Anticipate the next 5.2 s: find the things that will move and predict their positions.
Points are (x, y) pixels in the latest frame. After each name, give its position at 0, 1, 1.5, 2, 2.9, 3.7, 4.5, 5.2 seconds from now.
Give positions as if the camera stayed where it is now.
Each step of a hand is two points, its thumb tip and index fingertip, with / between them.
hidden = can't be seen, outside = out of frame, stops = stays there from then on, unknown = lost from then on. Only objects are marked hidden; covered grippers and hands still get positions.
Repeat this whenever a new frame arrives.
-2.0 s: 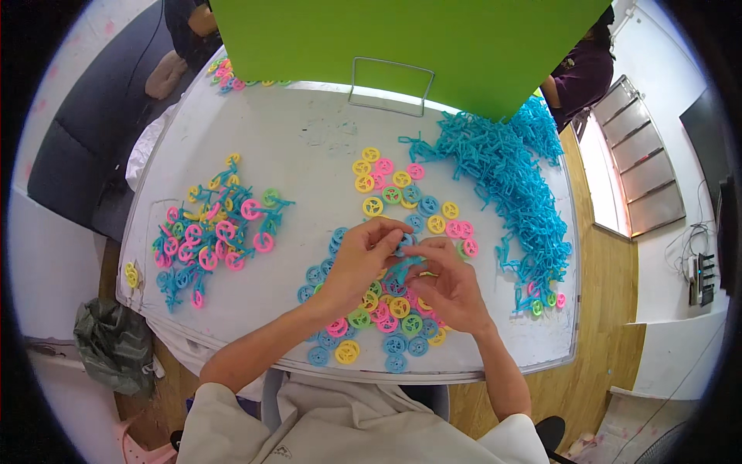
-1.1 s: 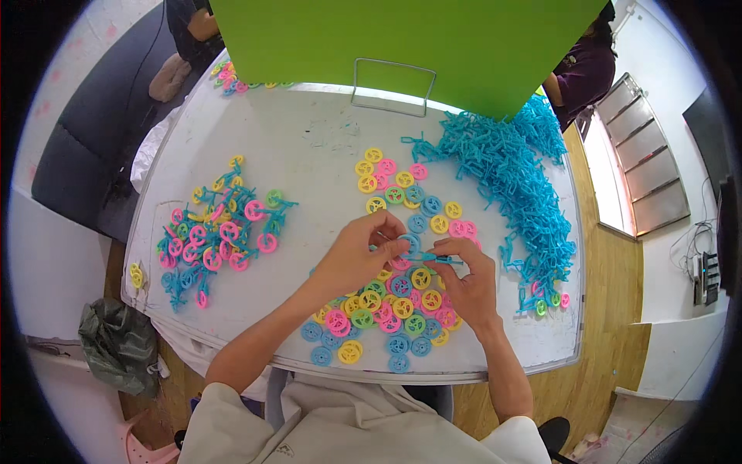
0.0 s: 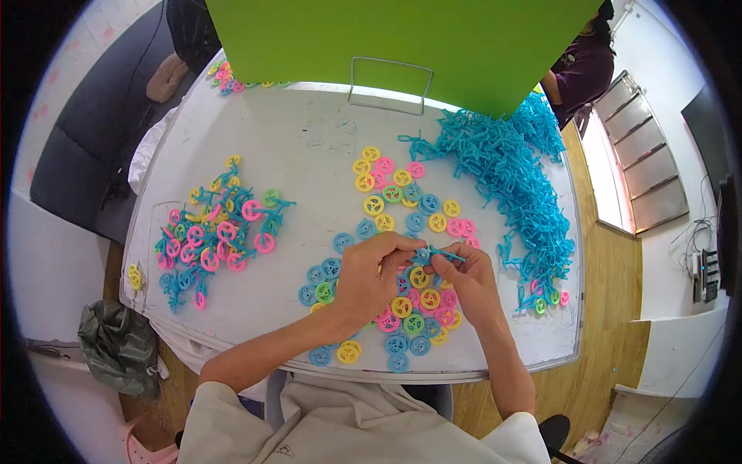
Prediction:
teal plastic toy frame: (434, 253) (299, 180) (253, 215) (253, 215) hidden hidden hidden hidden
blue toy wheel: (453, 256) (308, 197) (261, 234) stops
blue toy wheel: (420, 255) (291, 170) (244, 203) stops
teal plastic toy frame: hidden hidden (506, 227) (454, 250) (430, 263) (432, 255) (440, 251) (447, 238)
blue toy wheel: (366, 230) (366, 230) (368, 229) (395, 228) (408, 251) (413, 254) (422, 256) (439, 243)
left hand: (402, 250)/(416, 245) (284, 161)/(300, 161) (356, 224)/(356, 214) (399, 231)/(403, 226) (405, 247)/(403, 243) (402, 249)/(403, 248) (408, 253)/(421, 247) (415, 255)/(424, 244)
right hand: (431, 260)/(431, 259) (502, 239)/(511, 226) (508, 223)/(502, 210) (439, 256)/(443, 241) (432, 272)/(426, 258) (422, 266)/(425, 257) (436, 253)/(430, 260) (443, 244)/(439, 232)

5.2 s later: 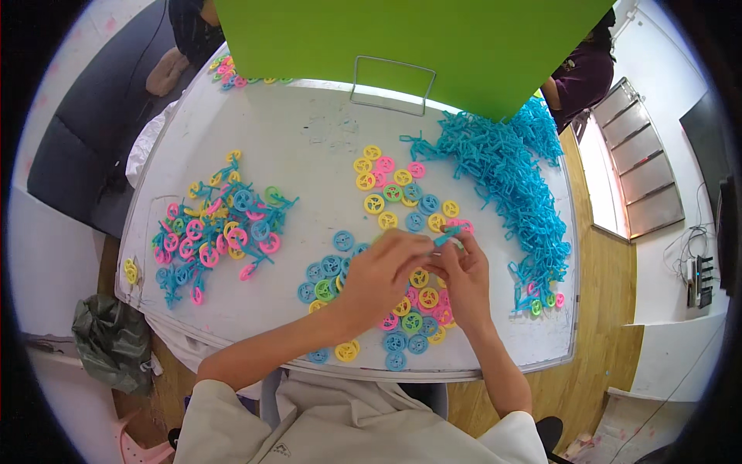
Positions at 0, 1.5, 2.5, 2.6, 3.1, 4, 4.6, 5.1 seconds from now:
teal plastic toy frame: (446, 238) (427, 255) (428, 255) (429, 255) (430, 258) (429, 251) (420, 248) (428, 243)
blue toy wheel: (343, 240) (409, 249) (413, 250) (412, 250) (410, 250) (416, 246) (411, 248) (421, 247)
left hand: (415, 254)/(424, 243) (405, 249)/(400, 245) (407, 244)/(415, 236) (407, 244)/(414, 237) (405, 245)/(413, 240) (402, 245)/(407, 239) (409, 256)/(413, 242) (410, 255)/(414, 242)
right hand: (443, 244)/(439, 231) (419, 261)/(421, 247) (424, 262)/(428, 247) (426, 261)/(430, 250) (419, 260)/(419, 255) (424, 258)/(429, 244) (437, 259)/(434, 250) (437, 257)/(434, 246)

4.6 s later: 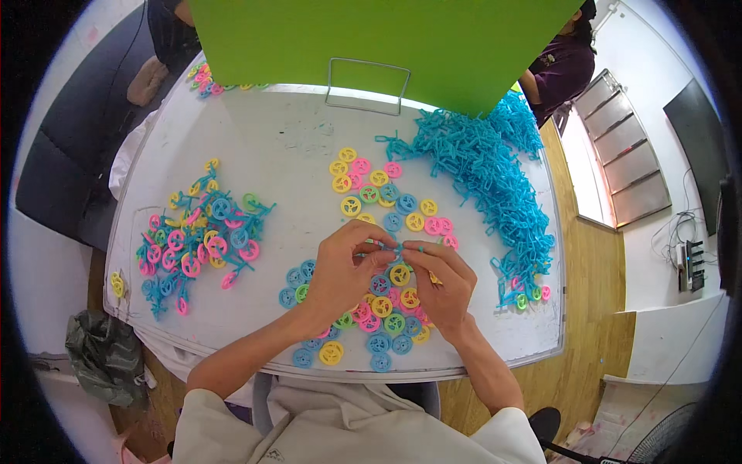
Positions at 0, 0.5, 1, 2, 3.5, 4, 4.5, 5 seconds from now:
teal plastic toy frame: (398, 248) (405, 243) (250, 176) hidden hidden hidden hidden hidden
blue toy wheel: (387, 248) (397, 248) (240, 174) hidden hidden hidden hidden hidden
teal plastic toy frame: hidden hidden hidden (420, 258) (418, 249) (421, 251) (414, 246) (464, 247)
blue toy wheel: hidden hidden hidden (391, 246) (397, 251) (397, 251) (393, 248) (453, 271)
left hand: (387, 257)/(391, 243) (388, 256)/(392, 242) (242, 164)/(253, 164) (390, 247)/(384, 240) (380, 250)/(396, 236) (384, 250)/(397, 237) (383, 255)/(391, 239) (386, 247)/(392, 228)
right hand: (416, 258)/(411, 250) (416, 256)/(412, 245) (507, 228)/(516, 214) (411, 265)/(413, 248) (409, 252)/(406, 252) (412, 254)/(413, 250) (406, 255)/(410, 232) (460, 229)/(447, 220)

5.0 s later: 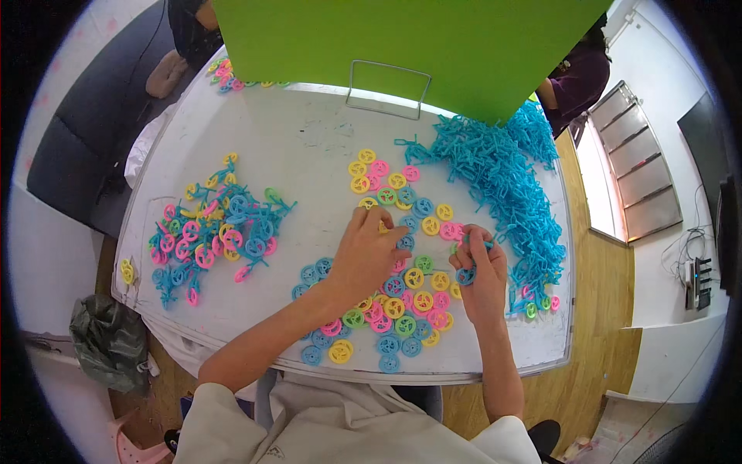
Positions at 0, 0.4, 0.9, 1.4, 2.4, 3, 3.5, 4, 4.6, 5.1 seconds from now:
teal plastic toy frame: (478, 253) (464, 253) (441, 252) (428, 256) (431, 252) (433, 254) (430, 252) (429, 256) (423, 254) (413, 266)
blue toy wheel: (465, 276) (452, 271) (454, 254) (441, 258) (425, 277) (423, 275) (423, 282) (427, 286) (416, 287) (411, 288)
blue toy wheel: (405, 242) (411, 249) (415, 246) (407, 250) (412, 246) (410, 249) (409, 248) (411, 255) (404, 251) (403, 261)
left hand: (400, 249)/(407, 231) (403, 256)/(415, 242) (416, 247)/(415, 242) (404, 255)/(405, 249) (407, 244)/(416, 231) (406, 239)/(413, 230) (404, 239)/(413, 235) (409, 248)/(416, 241) (402, 242)/(410, 234) (403, 245)/(413, 242)
right hand: (474, 234)/(462, 225) (452, 236)/(443, 235) (428, 261)/(434, 243) (417, 265)/(428, 242) (425, 252)/(427, 248) (426, 256)/(429, 249) (423, 257)/(424, 253) (425, 262)/(428, 253) (419, 256)/(419, 256) (416, 269)/(417, 256)

